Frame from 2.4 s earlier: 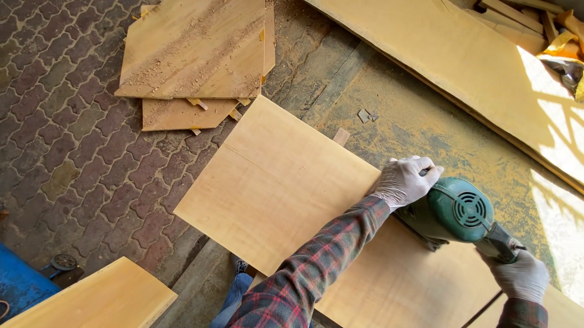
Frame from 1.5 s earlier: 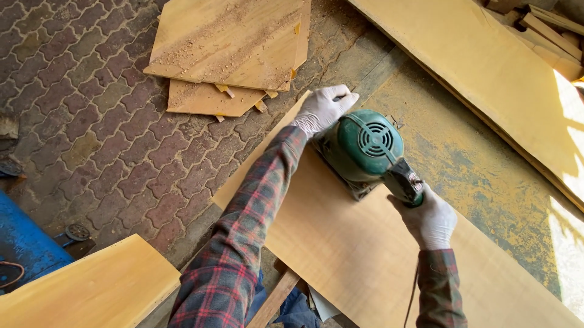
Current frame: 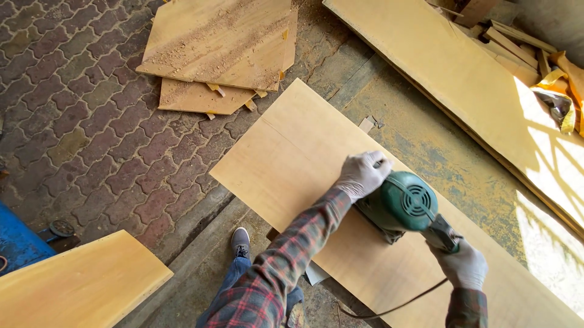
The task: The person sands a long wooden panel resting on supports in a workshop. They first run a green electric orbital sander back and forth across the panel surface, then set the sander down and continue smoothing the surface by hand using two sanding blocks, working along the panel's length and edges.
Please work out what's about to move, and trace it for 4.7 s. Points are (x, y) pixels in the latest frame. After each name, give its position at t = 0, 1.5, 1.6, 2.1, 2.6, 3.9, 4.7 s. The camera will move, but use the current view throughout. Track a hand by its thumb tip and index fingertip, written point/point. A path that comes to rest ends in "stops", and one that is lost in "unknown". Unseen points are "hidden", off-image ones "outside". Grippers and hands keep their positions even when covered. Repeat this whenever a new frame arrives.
green electric orbital sander: (402, 205) (373, 180) (363, 175) (337, 153) (304, 145) (293, 183) (367, 240)
left hand: (390, 160)/(384, 164) (362, 137)/(356, 141) (353, 129)/(346, 135) (319, 104)/(314, 110) (282, 95)/(279, 101) (276, 141)/(274, 144) (362, 206)/(355, 211)
right hand: (427, 243)/(444, 241) (390, 228)/(409, 222) (381, 222)/(401, 216) (354, 198)/(374, 189) (322, 189)/(340, 176) (333, 227)/(344, 216) (402, 286)/(415, 274)

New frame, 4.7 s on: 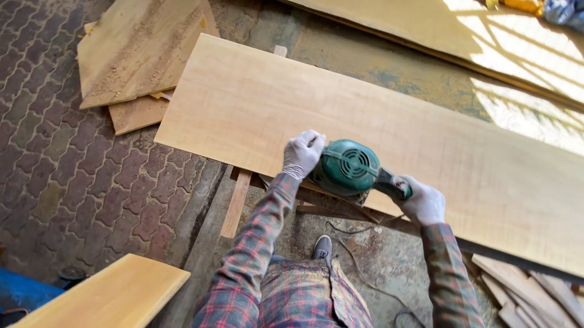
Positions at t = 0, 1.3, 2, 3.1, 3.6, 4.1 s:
green electric orbital sander: (348, 170) (280, 142) (251, 104) (271, 99) stops
pale grey-green sanding pad: (252, 196) (252, 196) (252, 196) (279, 187) (274, 184) (263, 179)
left hand: (322, 136)/(319, 144) (265, 100)/(261, 105) (252, 58)/(248, 61) (268, 194)/(268, 190) (259, 188)/(262, 185) (262, 184)/(272, 187)
right hand: (390, 194)/(396, 179) (305, 182)/(313, 155) (270, 161)/(296, 133) (288, 209)/(291, 203) (276, 202)/(275, 195) (272, 190)/(278, 190)

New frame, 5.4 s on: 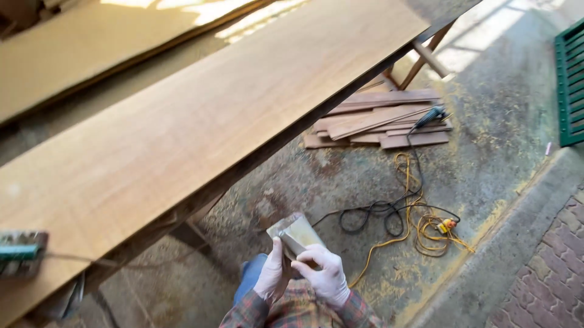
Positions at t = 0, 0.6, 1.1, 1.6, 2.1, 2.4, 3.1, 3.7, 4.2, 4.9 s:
pale grey-green sanding pad: (297, 233) (344, 159) (300, 87) (301, 79) (324, 83) (344, 74) (369, 32) (296, 50) (294, 34) (317, 9)
dark blue sanding pad: (284, 252) (292, 140) (243, 78) (257, 43) (259, 47) (260, 48) stops
left hand: (275, 240)/(299, 236) (296, 141)/(295, 133) (262, 95)/(256, 77) (274, 58)/(271, 45) (273, 63)/(268, 48) (273, 63)/(267, 48) (275, 67)/(268, 51) (276, 66)/(271, 47) (275, 72)/(271, 51) (275, 65)/(271, 47)
right hand: (294, 266)/(300, 261) (351, 160)/(351, 154) (294, 94)/(295, 75) (308, 76)/(301, 61) (332, 86)/(320, 69) (338, 76)/(340, 59) (352, 44)/(351, 29) (298, 54)/(288, 38) (298, 41)/(287, 24) (311, 18)/(309, 3)

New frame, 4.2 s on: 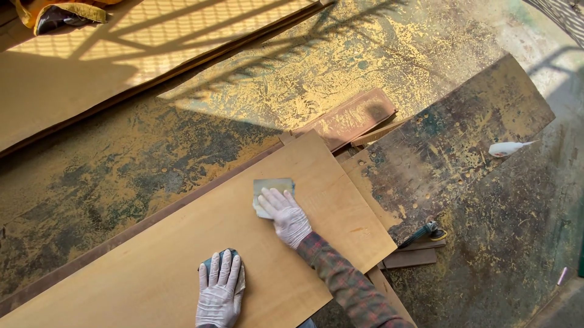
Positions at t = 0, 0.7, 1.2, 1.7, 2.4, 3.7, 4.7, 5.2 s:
pale grey-green sanding pad: (273, 196) (308, 156) (309, 211) (311, 255) (339, 262) outside (340, 220) (323, 269)
dark blue sanding pad: (222, 265) (221, 265) (223, 261) (222, 264) (229, 267) outside (261, 326) outside
left hand: (242, 286)/(236, 257) (241, 283)/(236, 256) (243, 279)/(237, 252) (242, 279)/(236, 253) (247, 284)/(242, 259) outside outside/(270, 315) outside/(266, 320)
right hand: (277, 219)/(262, 197) (297, 177)/(296, 154) (303, 236)/(297, 210) (308, 279)/(300, 255) (337, 280)/(331, 260) outside/(365, 320) (347, 238)/(334, 219) (330, 286)/(313, 271)

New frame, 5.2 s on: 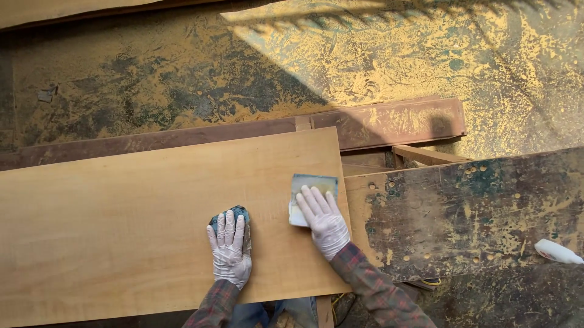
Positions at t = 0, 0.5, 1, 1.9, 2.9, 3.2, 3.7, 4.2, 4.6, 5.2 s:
pale grey-green sanding pad: (313, 198) (337, 172) (321, 141) (361, 191) (370, 249) (375, 255) (380, 233) (344, 178) (337, 182) (345, 184)
dark blue sanding pad: (230, 224) (167, 234) (162, 237) (265, 222) (271, 213) (270, 213) (265, 221) stops
left hand: (246, 242)/(240, 218) (190, 243)/(176, 223) (185, 245)/(171, 226) (270, 243)/(280, 220) (278, 233)/(286, 213) (278, 231)/(285, 212) (272, 240)/(279, 216) (268, 243)/(278, 219) stops
right hand: (314, 216)/(301, 194) (321, 200)/(314, 172) (316, 161)/(309, 134) (373, 187)/(364, 174) (382, 240)/(366, 233) (385, 248)/(372, 234) (388, 222)/(378, 211) (347, 170)/(337, 164) (345, 177)/(330, 169) (360, 184)/(343, 173)

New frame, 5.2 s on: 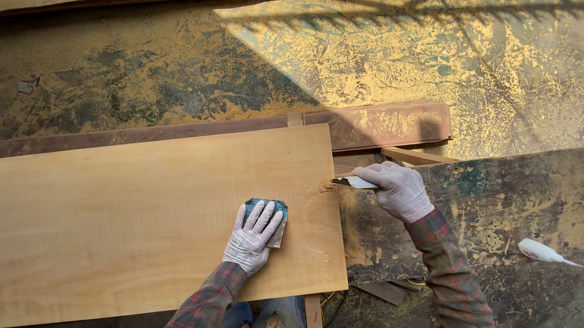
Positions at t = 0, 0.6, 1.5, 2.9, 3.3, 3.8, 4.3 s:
pale grey-green sanding pad: (356, 182) (329, 189) (353, 179) (331, 195) (344, 193) (333, 200) (344, 177)
right hand: (372, 183)/(355, 171) (326, 211)/(319, 188) (359, 191)/(358, 175) (335, 217)/(323, 193) (339, 215)/(334, 190) (336, 222)/(323, 198) (349, 195)/(346, 172)

